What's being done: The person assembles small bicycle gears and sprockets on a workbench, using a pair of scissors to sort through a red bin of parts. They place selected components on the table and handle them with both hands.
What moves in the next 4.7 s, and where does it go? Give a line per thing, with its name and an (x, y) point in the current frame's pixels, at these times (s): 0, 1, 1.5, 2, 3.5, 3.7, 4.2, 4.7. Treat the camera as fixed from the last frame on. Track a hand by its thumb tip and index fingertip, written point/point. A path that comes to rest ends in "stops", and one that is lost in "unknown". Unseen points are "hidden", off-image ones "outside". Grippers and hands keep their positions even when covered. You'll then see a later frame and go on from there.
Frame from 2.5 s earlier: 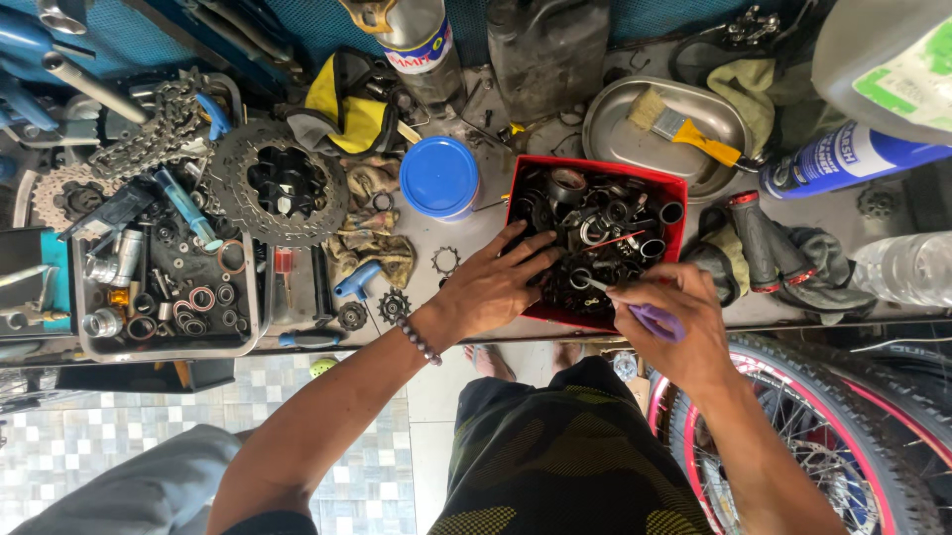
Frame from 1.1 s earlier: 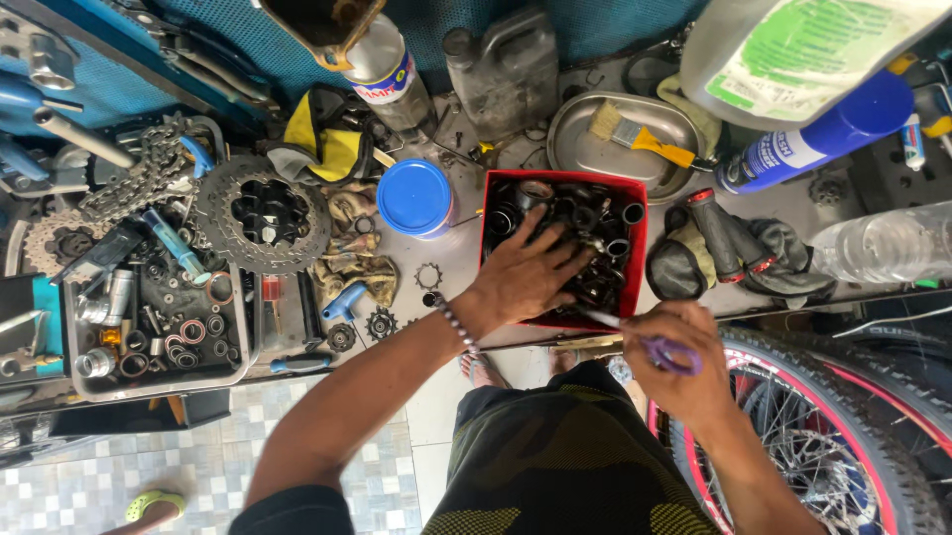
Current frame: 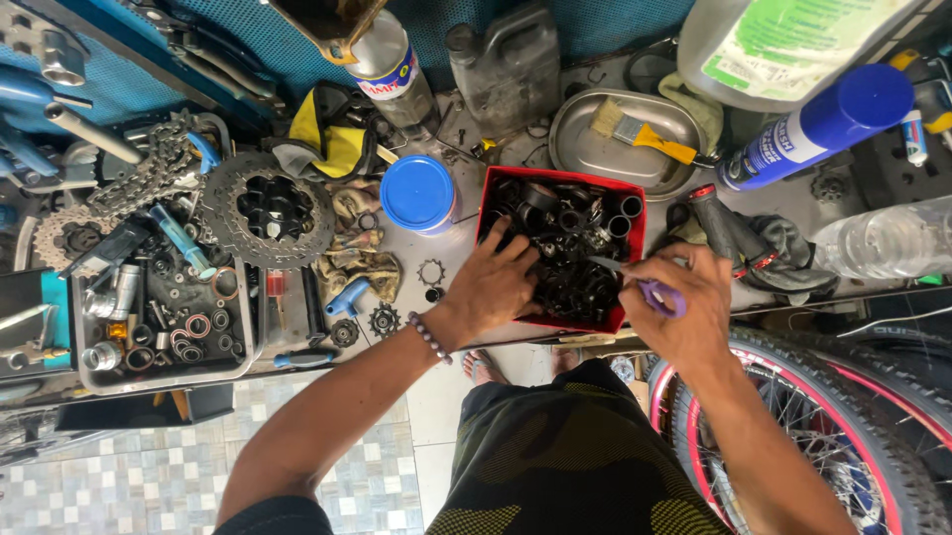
purple-handled scissors: (644, 287) (688, 270) (696, 253) (652, 337) (695, 229) (707, 237) (717, 238) (673, 243)
red bin of bicycle parts: (561, 250) (590, 234) (589, 233) (591, 233) (590, 230) (599, 231) (591, 225) (580, 227)
left hand: (536, 315)/(521, 288) (577, 305)/(564, 276) (574, 298)/(556, 266) (595, 301)/(622, 243) (617, 291)/(596, 245) (596, 300)/(589, 256) (575, 293)/(570, 268) (572, 284)/(562, 272)
right hand: (631, 291)/(633, 275) (669, 270)/(670, 255) (672, 251)/(674, 240) (634, 329)/(632, 315) (682, 235)/(680, 217) (686, 243)/(686, 228) (688, 239)/(693, 230) (655, 247)/(662, 236)

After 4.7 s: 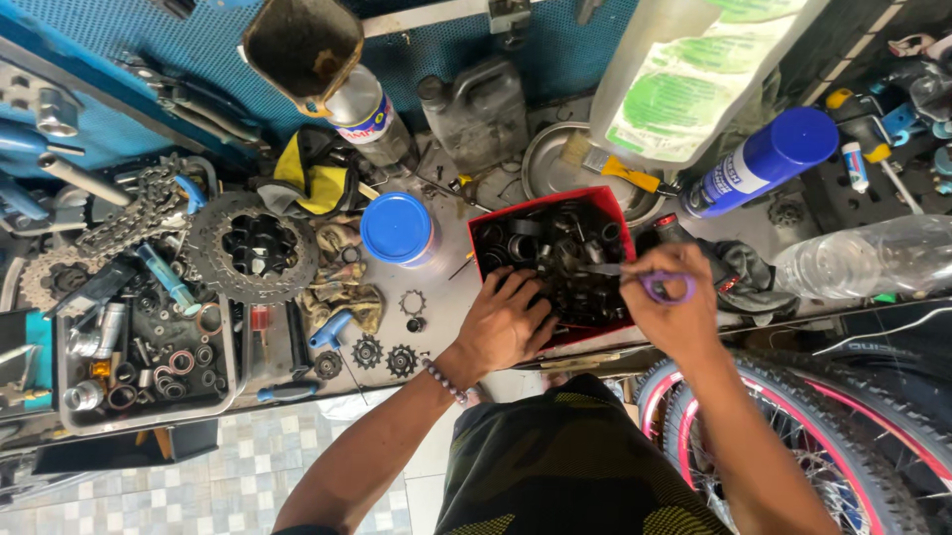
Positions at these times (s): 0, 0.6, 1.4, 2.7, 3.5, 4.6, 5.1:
purple-handled scissors: (646, 279) (611, 230) (658, 277) (637, 248) (627, 282) (611, 234) (667, 245)
red bin of bicycle parts: (553, 269) (558, 273) (557, 273) (555, 281) (549, 281) (550, 277) (539, 287)
left hand: (552, 321)/(542, 310) (551, 322)/(543, 311) (552, 326)/(543, 313) (544, 292)/(533, 267) (537, 294)/(520, 275) (537, 289)/(522, 271) (555, 242)/(555, 232)
right hand: (629, 284)/(634, 273) (592, 234)/(587, 219) (627, 284)/(625, 280) (608, 244)/(607, 240) (592, 280)/(599, 272) (584, 237)/(588, 226) (632, 239)/(638, 229)

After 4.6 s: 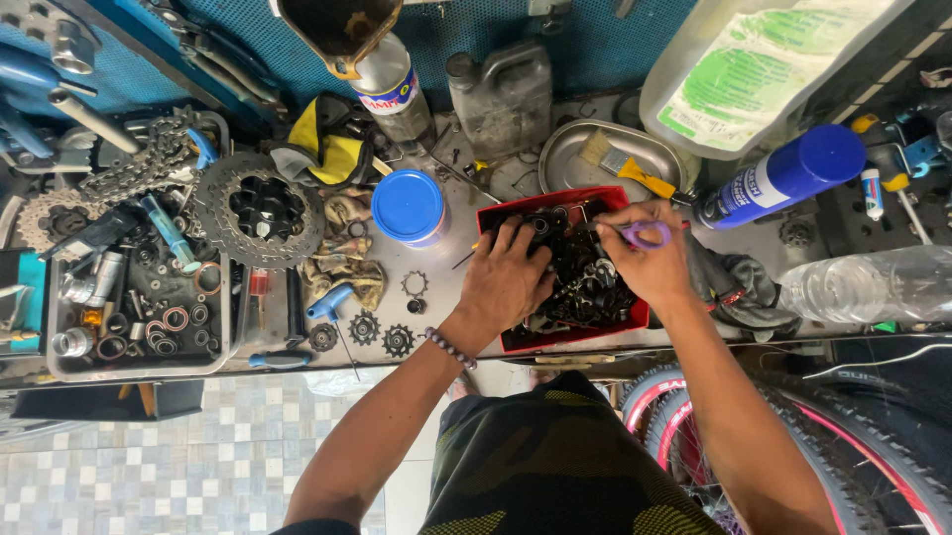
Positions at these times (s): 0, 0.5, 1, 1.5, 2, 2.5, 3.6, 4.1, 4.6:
purple-handled scissors: (631, 230) (689, 245) (707, 267) (599, 352) (599, 352) (599, 352) (560, 344) (619, 273) (637, 263)
small metal washer: hidden hidden hidden hidden hidden hidden hidden (550, 257) (423, 308)
left hand: (551, 280)/(537, 261) (571, 235)/(571, 224) (571, 235)/(571, 238) (567, 241)/(565, 241) (556, 232)/(555, 232) (555, 227)/(555, 227) (559, 241)/(559, 232) (540, 263)/(537, 264) (420, 315)/(417, 312)
right hand: (602, 231)/(607, 221) (652, 237)/(659, 227) (663, 268)/(668, 256) (618, 312)/(576, 289) (326, 531)/(367, 484) outside (574, 347)/(563, 328) (620, 279)/(619, 263) (644, 268)/(648, 259)

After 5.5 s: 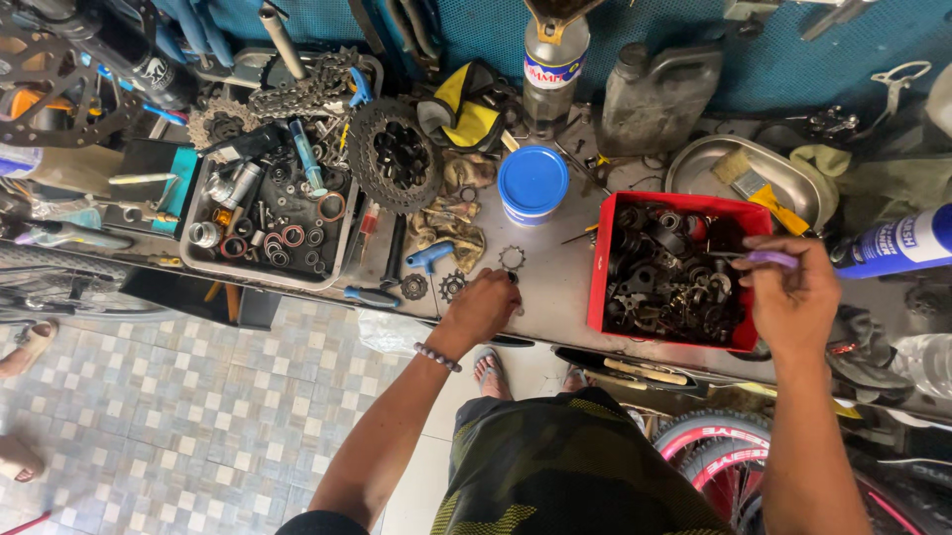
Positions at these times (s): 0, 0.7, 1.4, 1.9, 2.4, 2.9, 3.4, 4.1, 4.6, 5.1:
purple-handled scissors: (756, 259) (819, 263) (789, 332) (818, 299) (752, 225) (826, 244) (773, 295) (846, 299) (782, 247) (783, 242)
black cylindrical tube: hidden hidden hidden (600, 182) (588, 189) (577, 195) stops
left hand: (511, 307)/(515, 305) (652, 248)/(660, 226) (684, 237)/(710, 223) (598, 191)/(599, 162) (586, 215)/(597, 183) (669, 230)/(701, 193) (673, 244)/(686, 228) (656, 234)/(675, 228) (647, 248)/(666, 237) (644, 258)/(670, 249)
right hand: (765, 256)/(766, 249) (794, 254)/(793, 241) (762, 321)/(769, 309) (790, 288)/(799, 276) (725, 223)/(731, 213) (803, 234)/(815, 226) (746, 295)/(752, 277) (818, 291)/(829, 274) (757, 248)/(763, 232) (762, 241)/(769, 224)

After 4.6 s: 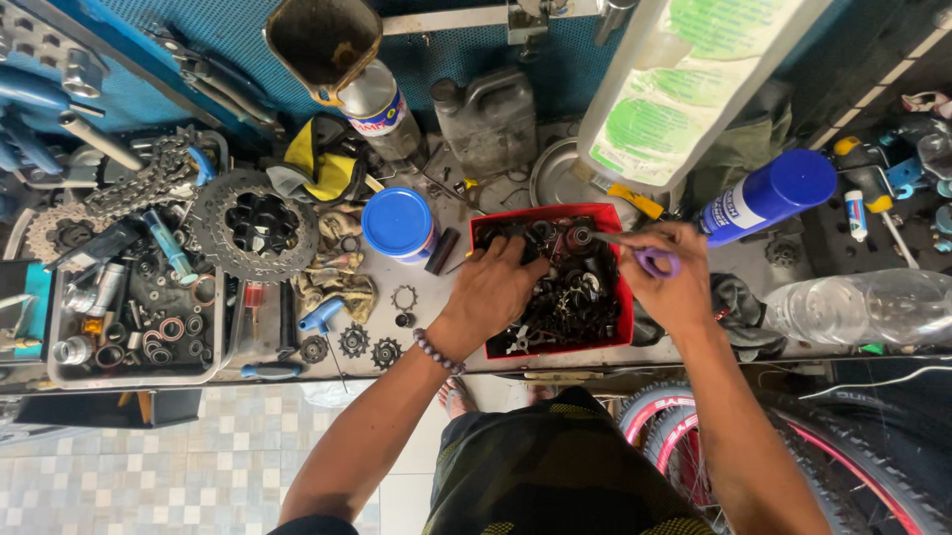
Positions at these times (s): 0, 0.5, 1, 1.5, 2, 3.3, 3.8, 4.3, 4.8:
purple-handled scissors: (640, 254) (641, 249) (635, 281) (601, 260) (614, 244) (565, 248) (627, 238) (629, 230) (614, 238)
left hand: (524, 283)/(540, 268) (521, 295)/(542, 280) (517, 301)/(540, 285) (520, 308)/(541, 289) (520, 314)/(543, 292) (553, 348)/(559, 330) (568, 349)/(570, 320) (565, 345)/(549, 295) (561, 341)/(550, 293)
right hand: (623, 258)/(622, 243) (626, 250)/(626, 234) (615, 285)/(616, 269) (584, 261)/(587, 248) (593, 245)/(596, 232) (551, 253)/(550, 241) (604, 240)/(604, 229) (609, 234)/(611, 222) (599, 240)/(599, 226)

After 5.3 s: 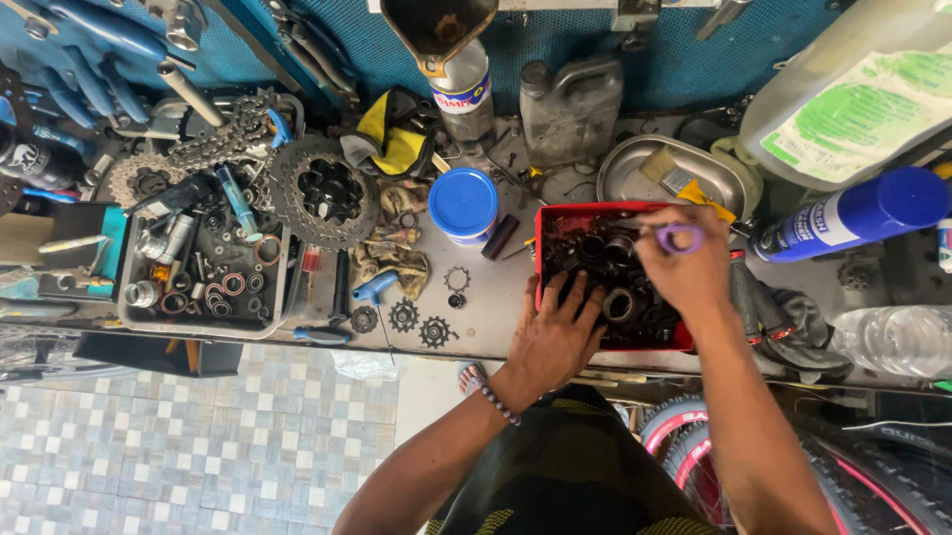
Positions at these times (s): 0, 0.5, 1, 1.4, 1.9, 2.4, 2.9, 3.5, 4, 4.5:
purple-handled scissors: (663, 233) (646, 235) (679, 214) (659, 252) (617, 259) (696, 260) (616, 261) (610, 253) (633, 247) (656, 248)
red bin of bicycle parts: (614, 276) (614, 276) (622, 260) (620, 264) (631, 263) (620, 266) (615, 272) (612, 267) stops
left hand: (601, 332)/(598, 289) (584, 330)/(578, 295) (558, 248)/(557, 223) (575, 248)/(580, 224) (570, 202)/(571, 196) (555, 202)/(561, 191) (551, 202)/(559, 192) stops
right hand: (643, 236)/(645, 226) (622, 242)/(624, 229) (665, 223)/(662, 208) (642, 264)/(641, 248) (596, 267)/(592, 249) (675, 262)/(677, 249) (599, 265)/(599, 251) (594, 260)/(593, 243) (613, 256)/(611, 240) (625, 258)/(625, 244)

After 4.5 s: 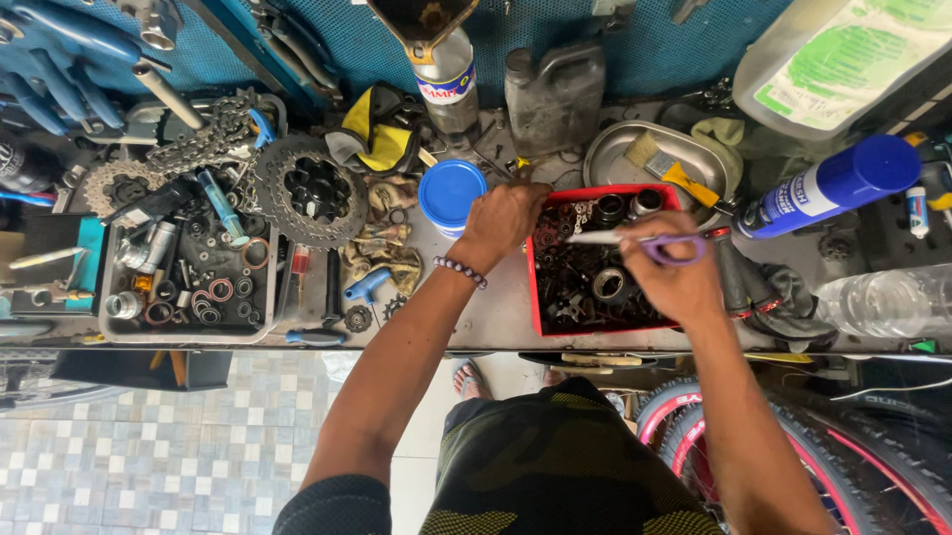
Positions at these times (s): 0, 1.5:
right hand: (616, 254)/(615, 241) (642, 240)/(640, 223)

